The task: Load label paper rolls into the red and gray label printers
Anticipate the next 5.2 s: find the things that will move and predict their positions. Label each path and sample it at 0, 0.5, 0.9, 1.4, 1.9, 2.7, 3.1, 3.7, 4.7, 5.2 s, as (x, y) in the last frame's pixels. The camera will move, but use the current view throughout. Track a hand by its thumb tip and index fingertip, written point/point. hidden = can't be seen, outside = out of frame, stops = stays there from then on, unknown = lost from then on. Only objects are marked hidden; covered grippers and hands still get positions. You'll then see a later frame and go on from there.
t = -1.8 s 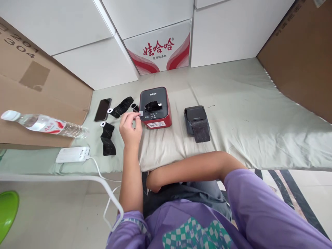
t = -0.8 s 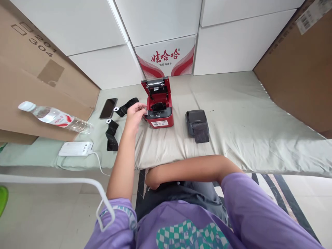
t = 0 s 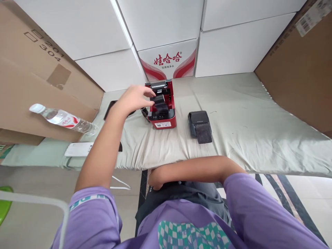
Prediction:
label roll with blue-black tail: (158, 100) (131, 117) (134, 119) stops
white label roll with black tail: (122, 112) (122, 112) (123, 113) (132, 91) (157, 102) (159, 104) (160, 105) (162, 106) hidden hidden
left hand: (151, 106)/(155, 99) (133, 117)/(133, 113) (126, 109)/(123, 105) (133, 93)/(129, 90) (159, 104)/(159, 104) unknown

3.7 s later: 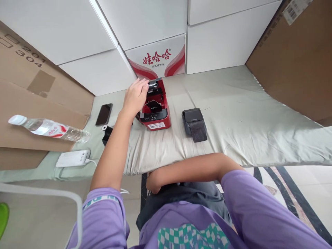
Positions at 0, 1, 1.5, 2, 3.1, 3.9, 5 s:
label roll with dark gray tail: hidden hidden hidden hidden hidden (189, 119) (107, 160)
left hand: (151, 84)/(151, 85) (160, 96)/(152, 109) (167, 102)/(163, 105) (182, 135)/(184, 121) (178, 133)/(182, 126) (178, 131)/(181, 124) (184, 128)/(183, 120)
right hand: (154, 192)/(157, 189) (152, 190)/(155, 188) (148, 212)/(145, 210) (204, 108)/(202, 102) (209, 113)/(203, 113) (194, 119)/(193, 114) (125, 135)/(127, 129)

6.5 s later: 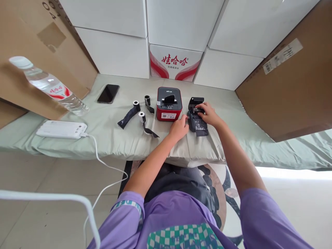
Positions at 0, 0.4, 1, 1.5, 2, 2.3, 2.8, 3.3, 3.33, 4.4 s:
white label roll with black tail: hidden hidden hidden hidden hidden hidden hidden (170, 99) (170, 99) (117, 103)
left hand: (185, 125)/(189, 118) (185, 125)/(189, 119) (185, 125)/(189, 119) (185, 125)/(189, 119) (185, 126)/(189, 119) (181, 120)/(186, 116) (162, 106)/(154, 105) (161, 100)/(157, 99) (162, 99)/(160, 97) (122, 106)/(119, 100)
right hand: (199, 113)/(194, 108) (198, 113)/(195, 108) (202, 119)/(197, 116) (198, 117)/(193, 118) (217, 119)/(211, 112) (216, 118)/(212, 115) (217, 118)/(213, 117) (214, 119)/(211, 117) stops

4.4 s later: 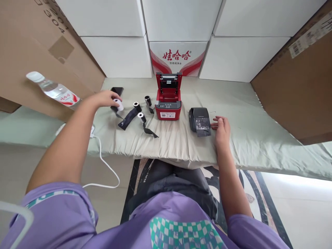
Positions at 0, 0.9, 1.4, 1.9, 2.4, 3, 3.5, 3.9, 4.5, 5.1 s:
label roll with blue-black tail: (137, 107) (134, 98) (147, 85) (160, 80) (171, 92) (168, 100) (174, 98) (170, 97) (172, 103) (170, 100)
left hand: (123, 108)/(121, 103) (136, 104)/(134, 97) (148, 80)/(150, 84) (166, 90)/(164, 79) (169, 97)/(167, 95) (166, 98)/(168, 98) (170, 77)/(170, 91) (175, 99)/(176, 92) (166, 105)/(172, 103) (172, 85)/(174, 80)

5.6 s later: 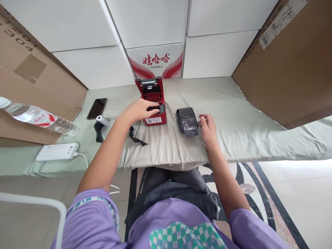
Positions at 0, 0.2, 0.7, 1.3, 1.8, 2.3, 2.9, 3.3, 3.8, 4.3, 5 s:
left hand: (158, 111)/(160, 105) (153, 111)/(158, 110) (159, 116)/(163, 117) (143, 102)/(141, 94) (145, 105)/(142, 94) (150, 106)/(149, 104) (168, 120)/(171, 117) (174, 126)/(179, 117) stops
right hand: (201, 117)/(198, 116) (194, 106)/(192, 106) (156, 80)/(156, 79) (161, 101)/(165, 94) (161, 101)/(162, 94) (204, 100)/(204, 98) (202, 104)/(202, 103) (198, 105)/(197, 107) (199, 106)/(199, 106) (203, 105)/(197, 105) (196, 106)/(196, 102)

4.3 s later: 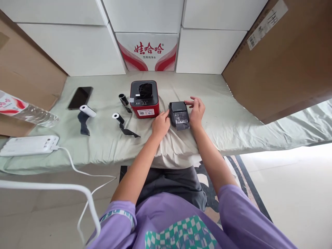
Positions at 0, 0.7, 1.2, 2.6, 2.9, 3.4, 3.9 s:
gray label printer: (179, 114) (178, 114) (178, 112) (178, 111) (178, 111) (178, 111) (177, 97)
label roll with wrinkled black tail: hidden (179, 110) (177, 106) (96, 108) (106, 128) (102, 126) (102, 126)
label roll with dark gray tail: (118, 118) (118, 118) (118, 118) hidden hidden (117, 118) (169, 102)
right hand: (196, 99)/(190, 99) (189, 99)/(189, 95) (182, 105)/(179, 104) (92, 111)/(96, 106) (103, 128)/(99, 126) (119, 119)/(115, 117) (172, 101)/(166, 107)

